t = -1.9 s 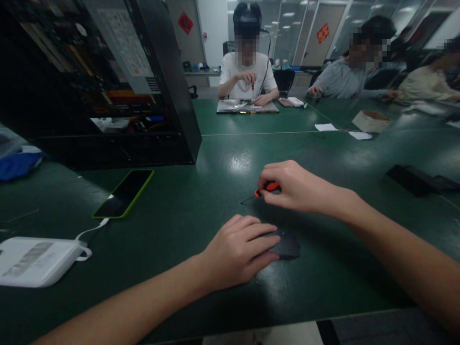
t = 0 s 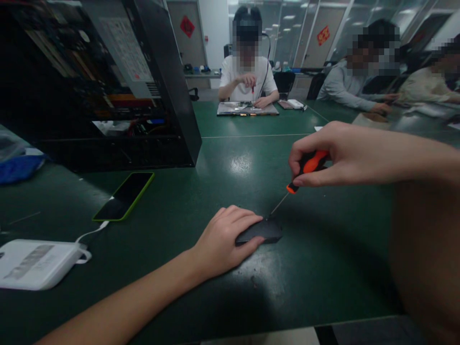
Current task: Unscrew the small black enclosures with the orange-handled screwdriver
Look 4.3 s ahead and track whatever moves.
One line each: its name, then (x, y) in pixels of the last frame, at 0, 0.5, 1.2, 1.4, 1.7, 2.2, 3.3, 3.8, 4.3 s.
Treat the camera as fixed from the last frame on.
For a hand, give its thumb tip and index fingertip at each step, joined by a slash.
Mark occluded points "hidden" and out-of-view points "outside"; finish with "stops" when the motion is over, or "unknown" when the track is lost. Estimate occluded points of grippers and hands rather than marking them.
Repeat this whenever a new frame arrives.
orange-handled screwdriver: (295, 186) (286, 192) (279, 185) (279, 183) (273, 181) (268, 196) (260, 201) (256, 205) (254, 205)
black enclosure with green circuit board: (258, 235) (258, 235) (253, 224) stops
flat black enclosure lid: (258, 231) (258, 231) (253, 219) (250, 217) (251, 215) (251, 217) (247, 217) stops
left hand: (262, 238)/(264, 220) (262, 241)/(264, 221) (256, 227)/(252, 212) (253, 225)/(251, 209) (252, 227)/(253, 210) stops
right hand: (295, 185)/(298, 180) (284, 195)/(288, 193) (278, 181)/(266, 181) (271, 190)/(267, 181) (270, 182)/(257, 177) (267, 196)/(269, 196) (258, 200)/(244, 200) (246, 198)/(243, 204) (246, 201)/(241, 203)

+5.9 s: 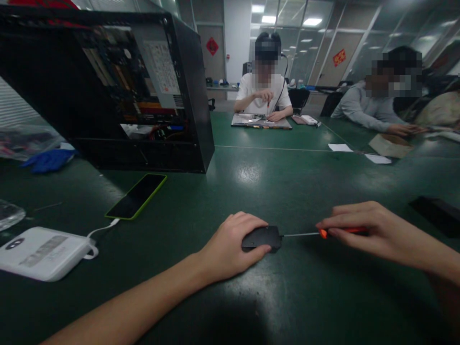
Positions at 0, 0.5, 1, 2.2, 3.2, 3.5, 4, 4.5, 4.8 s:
orange-handled screwdriver: (326, 233) (324, 224) hidden (304, 236) (296, 253) (292, 252) (300, 249) (291, 247) (289, 247)
black enclosure with green circuit board: (261, 241) (259, 242) (258, 247) (259, 247) (258, 247) (258, 247) (253, 246) (253, 240) (254, 238)
left hand: (270, 249)/(270, 229) (267, 250)/(267, 229) (274, 260)/(272, 236) (275, 260)/(271, 236) (274, 259)/(268, 235) (273, 260)/(269, 233) (261, 259)/(263, 233) (263, 252)/(263, 227) (263, 250)/(263, 227)

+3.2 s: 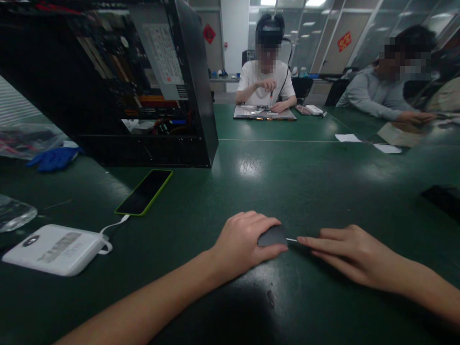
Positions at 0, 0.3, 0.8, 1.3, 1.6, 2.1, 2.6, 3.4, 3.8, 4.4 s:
orange-handled screwdriver: (309, 244) (305, 243) (313, 241) (304, 239) (301, 238) (301, 232) (286, 235) (300, 243) (300, 246) (284, 244)
black enclosure with green circuit board: (270, 239) (270, 239) (266, 238) (265, 233) (266, 230) (264, 227) (267, 221) (267, 219) stops
flat black enclosure lid: (270, 236) (270, 236) (265, 233) (265, 229) (265, 226) (264, 222) (267, 216) stops
left hand: (288, 251)/(280, 227) (287, 251)/(281, 226) (275, 251)/(274, 225) (276, 244)/(275, 219) (276, 242)/(274, 219) (267, 239)/(270, 219) (271, 233)/(272, 213) (269, 231)/(268, 213) (269, 230)/(268, 212) (270, 230)/(267, 209)
right hand: (321, 253)/(295, 237) (315, 251)/(291, 236) (322, 248)/(300, 234) (310, 249)/(290, 234) (308, 249)/(289, 234) (307, 240)/(289, 226) (294, 243)/(276, 229) (310, 262)/(290, 243) (311, 264)/(290, 245) (293, 258)/(275, 236)

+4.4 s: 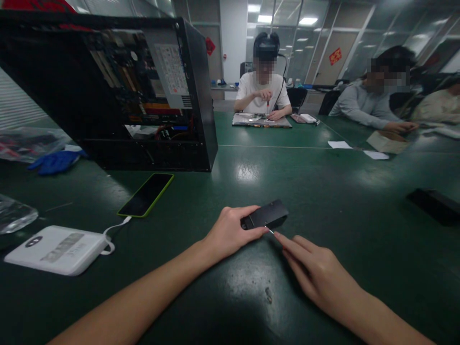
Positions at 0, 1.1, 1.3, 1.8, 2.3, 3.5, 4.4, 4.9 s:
orange-handled screwdriver: (281, 242) (295, 231) (293, 232) (295, 229) (292, 229) (283, 231) (294, 212) (293, 224)
black enclosure with green circuit board: (264, 218) (264, 218) (263, 219) (263, 217) (264, 216) (268, 221) (269, 228) (271, 231)
flat black enclosure lid: (264, 214) (263, 215) (262, 215) (262, 213) (263, 213) (268, 218) (269, 223) (271, 226)
left hand: (267, 230)/(264, 210) (265, 232)/(266, 213) (262, 231)/(266, 212) (263, 230)/(266, 213) (263, 229)/(266, 212) (266, 234)/(268, 214) (268, 238)/(271, 217) (271, 240)/(274, 217)
right hand: (289, 256)/(272, 235) (304, 240)/(283, 235) (304, 240)/(282, 232) (304, 237)/(284, 231) (296, 237)/(277, 231) (290, 240)/(274, 233) (298, 216)/(290, 212) (292, 238)/(279, 217)

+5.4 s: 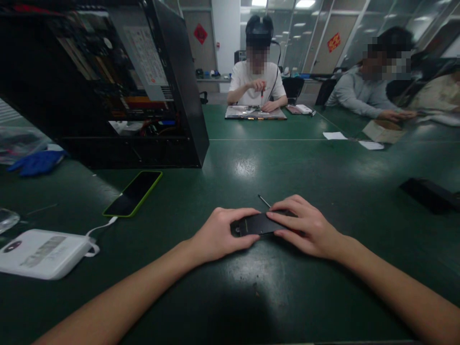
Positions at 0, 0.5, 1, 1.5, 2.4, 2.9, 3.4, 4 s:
black enclosure with green circuit board: (257, 227) (258, 226) (259, 226) (258, 225) (314, 211) (390, 221) outside outside
flat black enclosure lid: (257, 223) (257, 221) (258, 207) (239, 205) (239, 205) (239, 204) (242, 205) (251, 218)
left hand: (258, 238)/(262, 214) (256, 235)/(262, 212) (245, 206)/(252, 208) (233, 198)/(235, 200) (234, 200)/(235, 200) (236, 201)/(237, 198) (236, 201)/(237, 201) (244, 214)/(249, 212)
right hand: (280, 234)/(266, 218) (279, 233)/(265, 217) (281, 221)/(272, 198) (274, 233)/(265, 207) (326, 228)/(323, 201) unknown

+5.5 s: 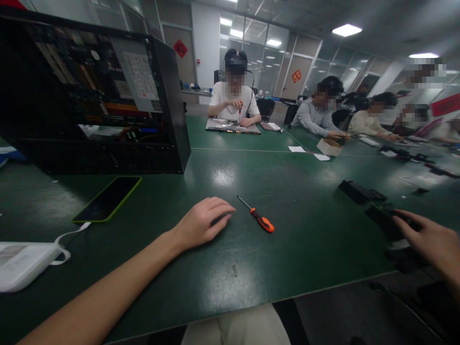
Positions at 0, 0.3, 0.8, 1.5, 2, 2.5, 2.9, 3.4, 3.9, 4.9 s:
orange-handled screwdriver: (255, 213) (255, 213) (255, 213) (255, 213) (255, 213) (255, 213) (255, 213) (254, 214) (254, 215) (256, 197)
flat black enclosure lid: (388, 215) (384, 216) (383, 215) (378, 214) (383, 215) (379, 213) (374, 211) stops
small black enclosure: (354, 192) (354, 192) (354, 192) (354, 192) (354, 192) (338, 183) (324, 175) (229, 218) (232, 221) (233, 221)
left hand: (228, 218)/(236, 214) (227, 218)/(235, 215) (227, 219)/(235, 217) (227, 218)/(234, 217) (229, 221)/(234, 220) (229, 221)/(232, 222) (228, 219)/(234, 212) (231, 227)/(235, 204) (237, 228)/(238, 213) (241, 229)/(242, 213)
right hand: (391, 222)/(394, 217) (387, 222)/(388, 217) (390, 219)/(390, 214) (383, 221)/(381, 210) (380, 218)/(387, 208) unknown

